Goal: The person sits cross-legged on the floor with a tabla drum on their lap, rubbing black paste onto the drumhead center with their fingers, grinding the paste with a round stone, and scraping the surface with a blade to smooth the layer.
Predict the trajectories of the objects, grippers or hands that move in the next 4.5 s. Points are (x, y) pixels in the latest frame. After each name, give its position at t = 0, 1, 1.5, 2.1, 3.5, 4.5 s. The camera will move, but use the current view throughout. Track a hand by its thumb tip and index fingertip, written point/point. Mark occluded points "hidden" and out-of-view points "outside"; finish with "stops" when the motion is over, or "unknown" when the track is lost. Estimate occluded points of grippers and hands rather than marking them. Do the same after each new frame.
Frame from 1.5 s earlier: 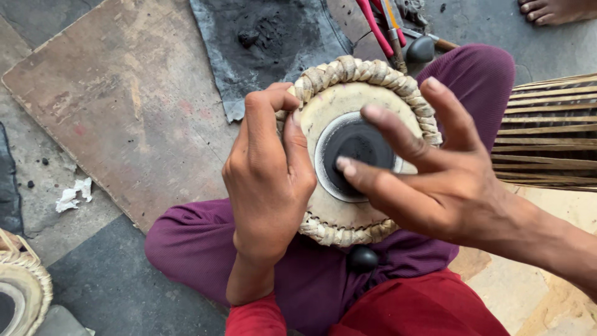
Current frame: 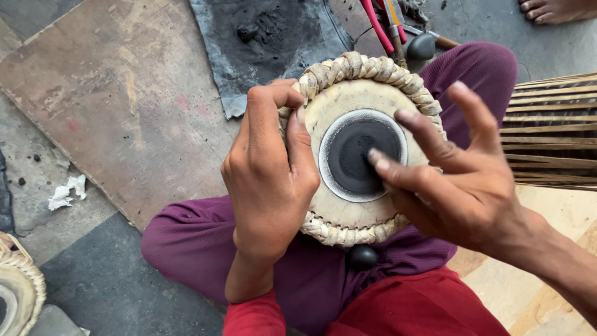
tabla drum with braided rim: (362, 154) (357, 150) (355, 147) stops
left hand: (294, 118)/(287, 108) (247, 147)/(232, 141) (305, 120)/(290, 86) (290, 120)/(291, 99) (282, 125)/(291, 99) (288, 128)/(295, 116)
right hand: (384, 169)/(374, 161) (421, 83)/(424, 43) (397, 172)/(364, 153) (398, 158)/(371, 146) (382, 167)/(359, 162) (373, 163)/(356, 138)

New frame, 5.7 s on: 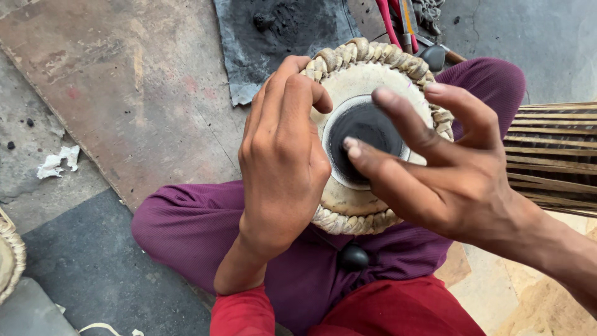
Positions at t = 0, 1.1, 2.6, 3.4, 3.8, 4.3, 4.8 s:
left hand: (303, 113)/(313, 107) (303, 117)/(312, 111) (243, 116)/(215, 93) (317, 93)/(300, 60) (304, 94)/(299, 61) (299, 97)/(299, 60) (298, 96)/(300, 52)
right hand: (386, 162)/(370, 147) (375, 174)/(373, 163) (430, 86)/(425, 49) (397, 160)/(370, 143) (392, 172)/(378, 161) (396, 151)/(379, 139) (392, 151)/(370, 134)

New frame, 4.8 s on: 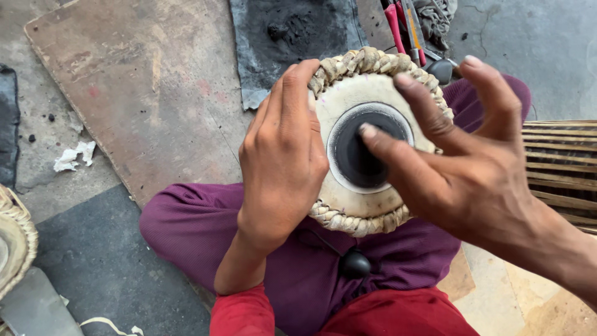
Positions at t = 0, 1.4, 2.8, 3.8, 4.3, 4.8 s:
left hand: (307, 103)/(311, 62) (306, 107)/(310, 61) (307, 109)/(309, 64) (299, 119)/(292, 86) (324, 112)/(310, 65) (313, 110)/(308, 71)
right hand: (396, 160)/(375, 142) (394, 159)/(376, 139) (391, 165)/(378, 147) (443, 126)/(465, 99) (405, 173)/(383, 154) (396, 183)/(374, 167)

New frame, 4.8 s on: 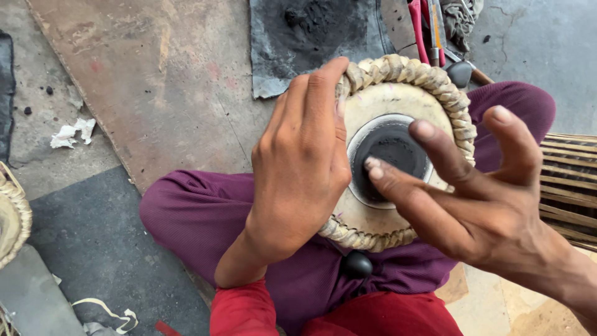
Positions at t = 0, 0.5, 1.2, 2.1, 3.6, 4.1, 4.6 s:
tabla drum with braided rim: (388, 159) (389, 159) (390, 160) (387, 157) (373, 143) (366, 139) (366, 139)
left hand: (335, 106)/(336, 64) (331, 109)/(338, 59) (331, 101)/(333, 68) (328, 102)/(329, 63) (253, 150)/(235, 117) (200, 169)/(194, 163) (197, 167)/(189, 157)
right hand: (412, 188)/(392, 171) (408, 195)/(382, 186) (396, 194)/(388, 180) (400, 186)/(384, 172) (391, 204)/(408, 185) (386, 198)/(432, 146) (413, 172)/(519, 138)

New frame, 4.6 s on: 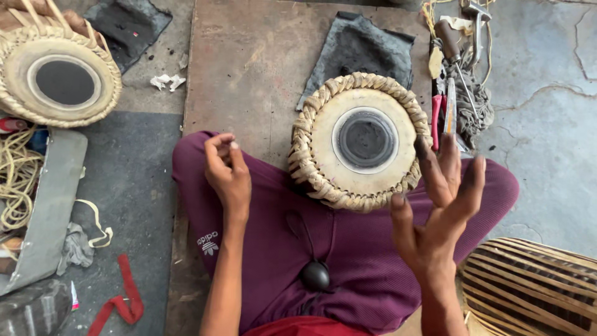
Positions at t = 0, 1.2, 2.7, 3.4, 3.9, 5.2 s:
left hand: (236, 141)/(235, 133) (355, 92)/(355, 81) (356, 89)/(355, 82) (353, 91)/(356, 82) (154, 197)/(162, 184) (179, 149)/(164, 148)
right hand: (390, 185)/(460, 157) (382, 179)/(363, 154) (387, 171)/(372, 148) (388, 174)/(389, 155) (388, 204)/(417, 149) (425, 229)/(458, 211)

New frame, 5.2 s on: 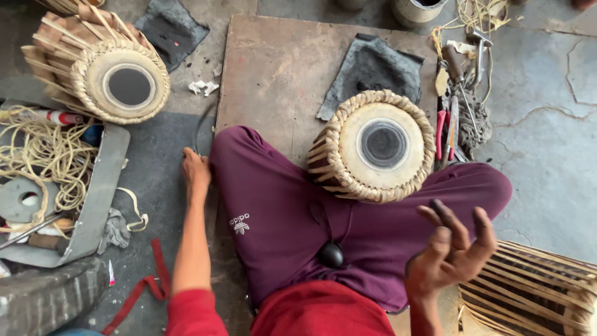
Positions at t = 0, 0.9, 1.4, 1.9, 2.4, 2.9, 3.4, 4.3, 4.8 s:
curved metal scraping blade: (199, 129) (433, 217) (449, 229) (447, 203) (429, 185) (392, 173) (353, 169) (399, 152) (393, 161)
left hand: (206, 148)/(193, 147) (347, 218)/(343, 204) (353, 213)/(351, 198) (360, 201)/(356, 186) (376, 198)/(358, 175) (353, 189)/(329, 172) (309, 191)/(300, 189) (343, 154)/(352, 142) (335, 162)/(348, 149)
right hand: (432, 225)/(460, 210) (388, 214)/(414, 182) (382, 213)/(432, 186) (402, 214)/(411, 170) (429, 214)/(461, 206) (472, 108)/(461, 90) (468, 98)/(464, 83) (432, 180)/(439, 172) (426, 192)/(431, 187)

